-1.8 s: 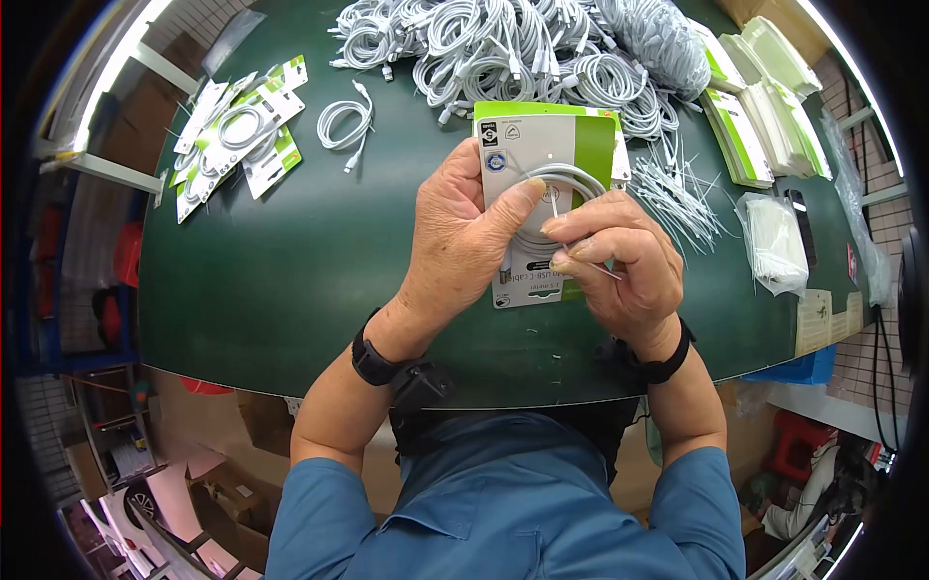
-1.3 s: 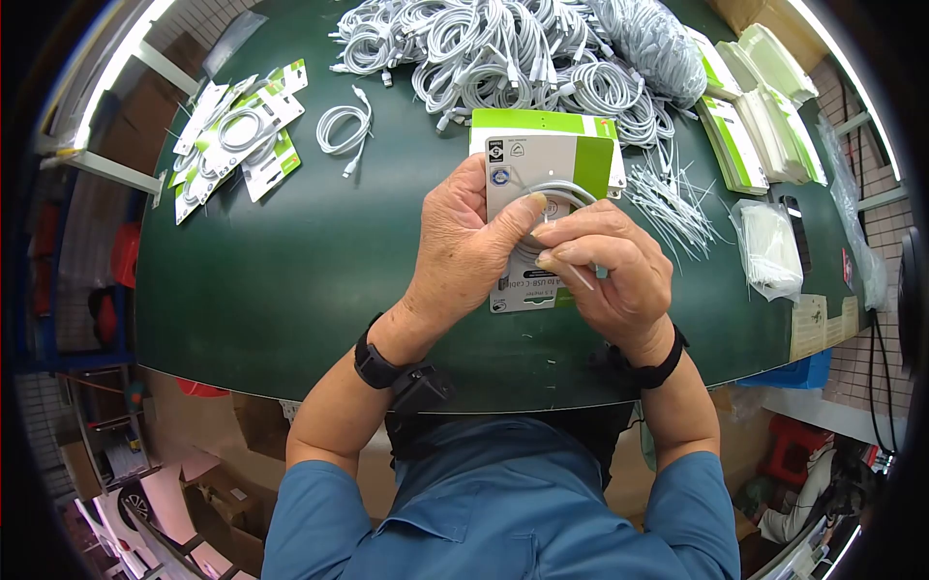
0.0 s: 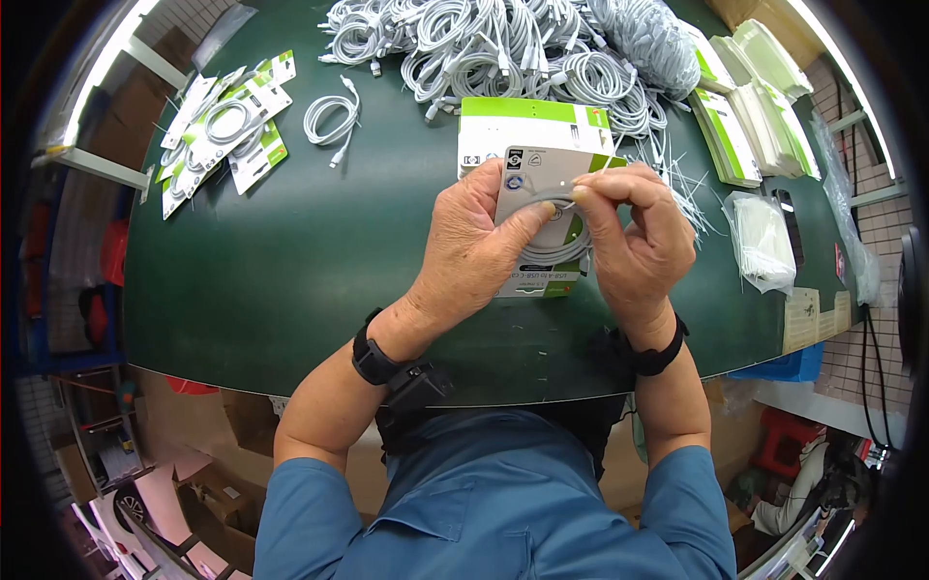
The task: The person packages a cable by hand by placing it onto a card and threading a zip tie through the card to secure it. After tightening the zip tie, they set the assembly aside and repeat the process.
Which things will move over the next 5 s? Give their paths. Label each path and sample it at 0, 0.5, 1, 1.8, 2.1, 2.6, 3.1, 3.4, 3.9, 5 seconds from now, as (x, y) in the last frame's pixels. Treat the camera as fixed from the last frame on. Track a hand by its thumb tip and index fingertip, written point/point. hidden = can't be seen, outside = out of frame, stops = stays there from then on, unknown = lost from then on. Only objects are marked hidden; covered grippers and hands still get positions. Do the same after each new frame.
green and white packaging card: (552, 222) (552, 221) (551, 215) (550, 214) (533, 220) (391, 267) (302, 331) (543, 313) (728, 351) (728, 461)
coiled white cable: (550, 228) (551, 230) (549, 225) (545, 234) hidden hidden hidden hidden (717, 363) (721, 464)
left hand: (548, 209)/(551, 175) (548, 210)/(550, 168) (543, 205)/(545, 166) (547, 205)/(548, 170) (547, 219)/(537, 192) (376, 253)/(356, 221) (279, 326)/(278, 280) (529, 289)/(529, 232) (751, 335)/(760, 311) (743, 461)/(753, 441)
right hand: (576, 191)/(594, 182) (581, 204)/(576, 184) (574, 215)/(575, 201) (579, 199)/(580, 190) (585, 208)/(578, 194) (377, 244)/(394, 217) (356, 241)/(345, 234) (592, 308)/(612, 306) (775, 381)/(775, 390) (758, 477)/(753, 466)

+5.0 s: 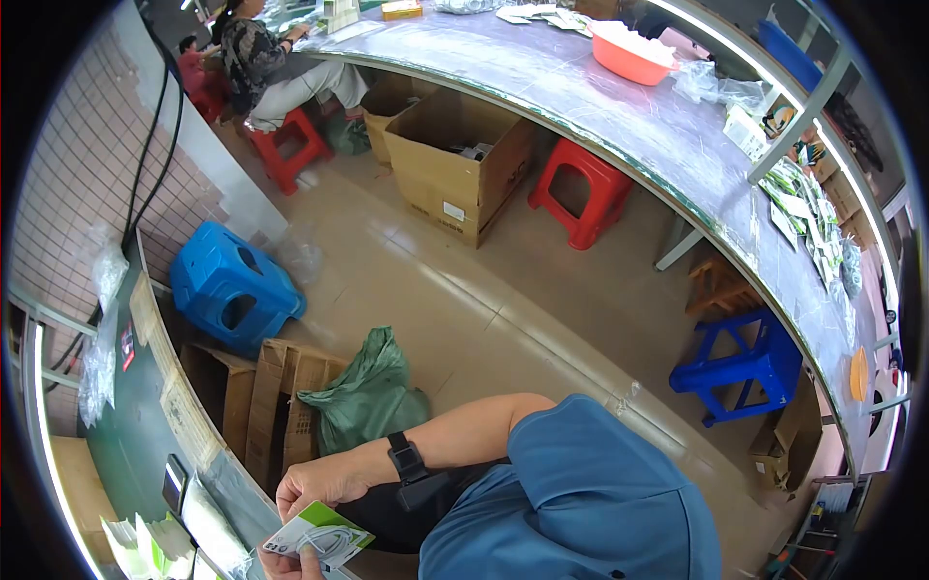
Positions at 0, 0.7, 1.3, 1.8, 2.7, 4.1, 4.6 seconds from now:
green and white packaging card: (319, 541) (318, 556) outside outside outside outside outside
coiled white cable: (328, 544) (326, 559) outside outside outside outside outside
left hand: (304, 542)/(287, 526) (304, 565)/(284, 561) outside outside outside outside outside
right hand: (288, 526)/(291, 526) (292, 551)/(295, 549) outside outside outside outside outside

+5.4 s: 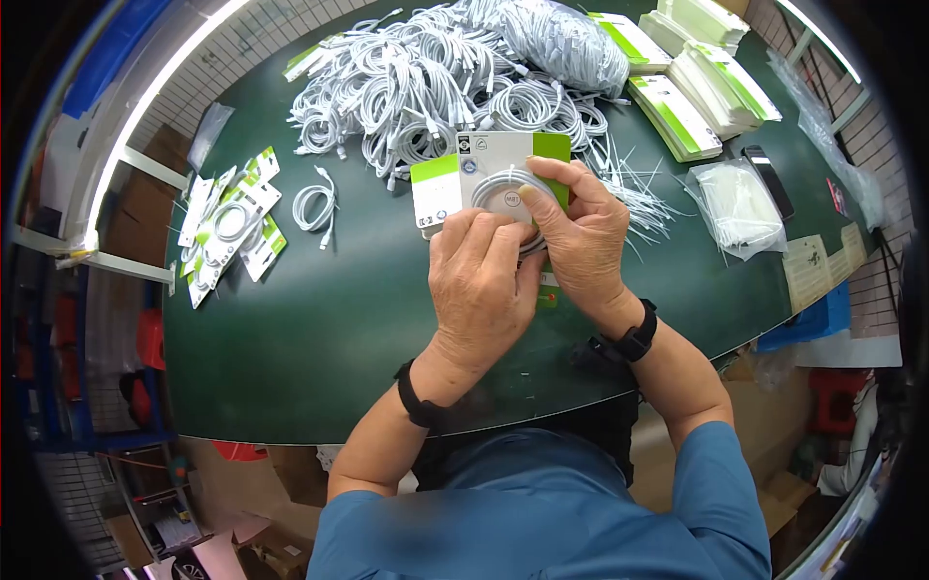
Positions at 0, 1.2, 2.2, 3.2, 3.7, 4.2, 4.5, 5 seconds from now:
green and white packaging card: (514, 215) (526, 214) (527, 217) (511, 230) (514, 221) (494, 216) (495, 231) (480, 242)
coiled white cable: (509, 206) (523, 203) (521, 209) (507, 226) (508, 219) (492, 213) (491, 222) (467, 238)
white zip tie: (512, 173) (516, 171) (512, 181) (491, 192) (487, 185) (472, 181) hidden hidden
left hand: (535, 254)/(530, 234) (507, 250)/(515, 231) (525, 253)/(522, 246) (476, 231)/(479, 213) (473, 225)/(474, 209) (449, 214)/(449, 208) (441, 227)/(459, 216) (425, 268)/(420, 243)
right hand: (524, 192)/(530, 164) (524, 181)/(532, 153) (520, 190)/(531, 164) (501, 214)/(509, 177) (503, 201)/(513, 174) (494, 204)/(508, 155) (500, 219)/(492, 195) (489, 233)/(481, 204)

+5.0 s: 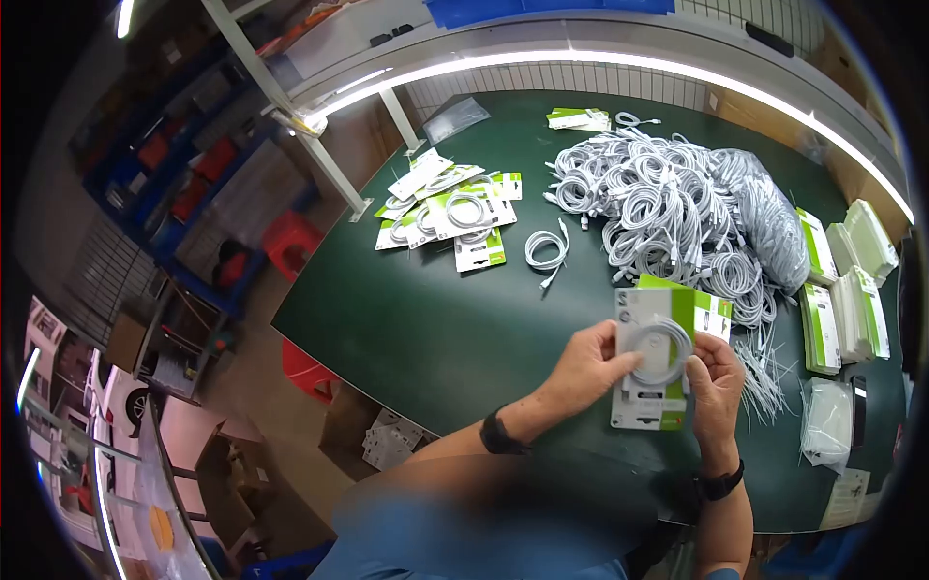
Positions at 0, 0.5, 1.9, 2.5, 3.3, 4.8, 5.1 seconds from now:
green and white packaging card: (652, 358) (464, 213) stops
coiled white cable: (658, 351) (464, 213) stops
coiled white cable: (546, 251) (546, 251) (668, 347) (704, 327) (653, 365) (639, 377) (655, 361)
left hand: (638, 356)/(641, 337) (527, 248)/(525, 245) (663, 382)/(679, 369) (663, 347)/(675, 341) (649, 311)/(674, 335) (655, 353)/(648, 352) (666, 361)/(665, 312)
right hand: (690, 358)/(691, 335) (660, 375)/(655, 363) (705, 353)/(683, 345) (747, 341)/(722, 318) (694, 348)/(663, 371) (653, 390)/(646, 403) (673, 373)/(659, 386)

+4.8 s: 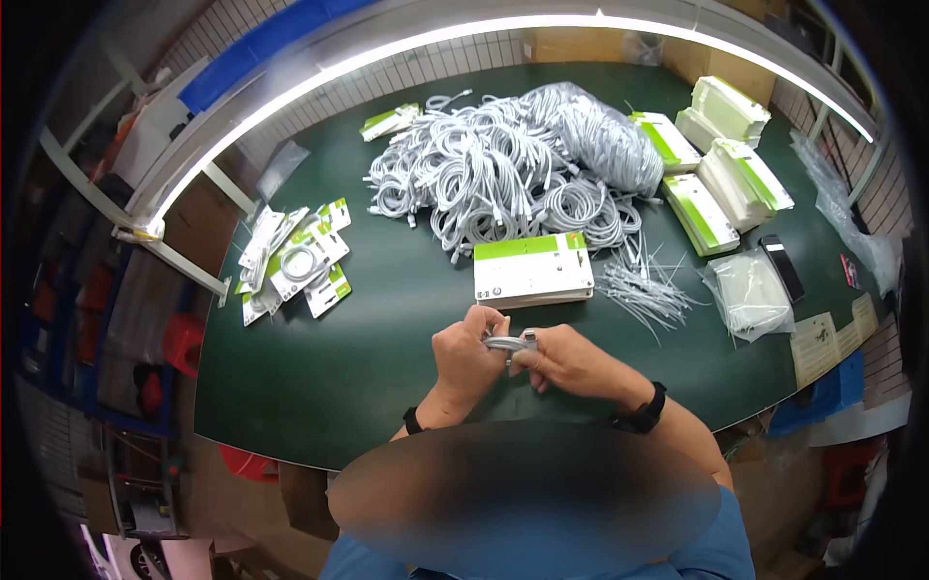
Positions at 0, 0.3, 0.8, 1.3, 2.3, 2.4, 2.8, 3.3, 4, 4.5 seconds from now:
coiled white cable: (508, 345) (516, 325) (529, 303) (527, 312) (556, 336) (560, 332) (574, 312) (601, 255) (608, 242) (549, 307)
green and white packaging card: (533, 267) (533, 267) (533, 267) (533, 267) (533, 267) (533, 267) (533, 267) (537, 266) (537, 256) (543, 350)
left hand: (506, 318)/(496, 321) (517, 323)/(494, 277) (580, 362)/(571, 291) (546, 352)/(556, 339) (546, 378)/(571, 372) (552, 374)/(577, 369) (563, 356)/(582, 344) (528, 303)/(528, 239) (511, 257)/(523, 236) (525, 353)/(531, 344)
right hand: (516, 355)/(519, 368) (527, 332)/(521, 348) (555, 305)/(543, 324) (562, 302)/(541, 279) (570, 384)/(558, 344) (581, 375)/(570, 339) (590, 346)/(584, 329) (603, 286)/(603, 268) (611, 275)/(611, 259) (553, 339)/(549, 324)

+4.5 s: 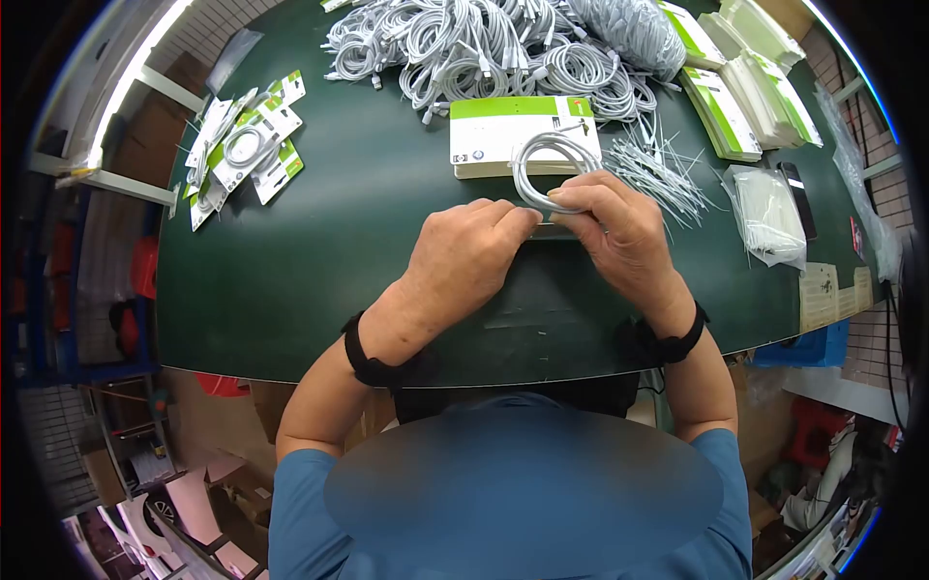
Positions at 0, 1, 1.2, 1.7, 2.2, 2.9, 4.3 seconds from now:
coiled white cable: (556, 173) (518, 210) (514, 194) (514, 186) (511, 179) (514, 186) (489, 171)
green and white packaging card: (543, 229) (489, 231) (495, 205) (500, 188) (500, 190) (504, 199) (494, 179)
left hand: (518, 232)/(528, 221) (488, 266)/(518, 250) (491, 242)/(520, 231) (506, 184)/(517, 187) (504, 178)/(508, 172) (507, 190)/(508, 187) (481, 177)/(469, 162)
right hand: (559, 216)/(556, 196) (542, 260)/(536, 247) (536, 245)/(534, 230) (526, 244)/(521, 219) (525, 230)/(517, 206) (529, 235)/(519, 214) (666, 169)/(668, 169)

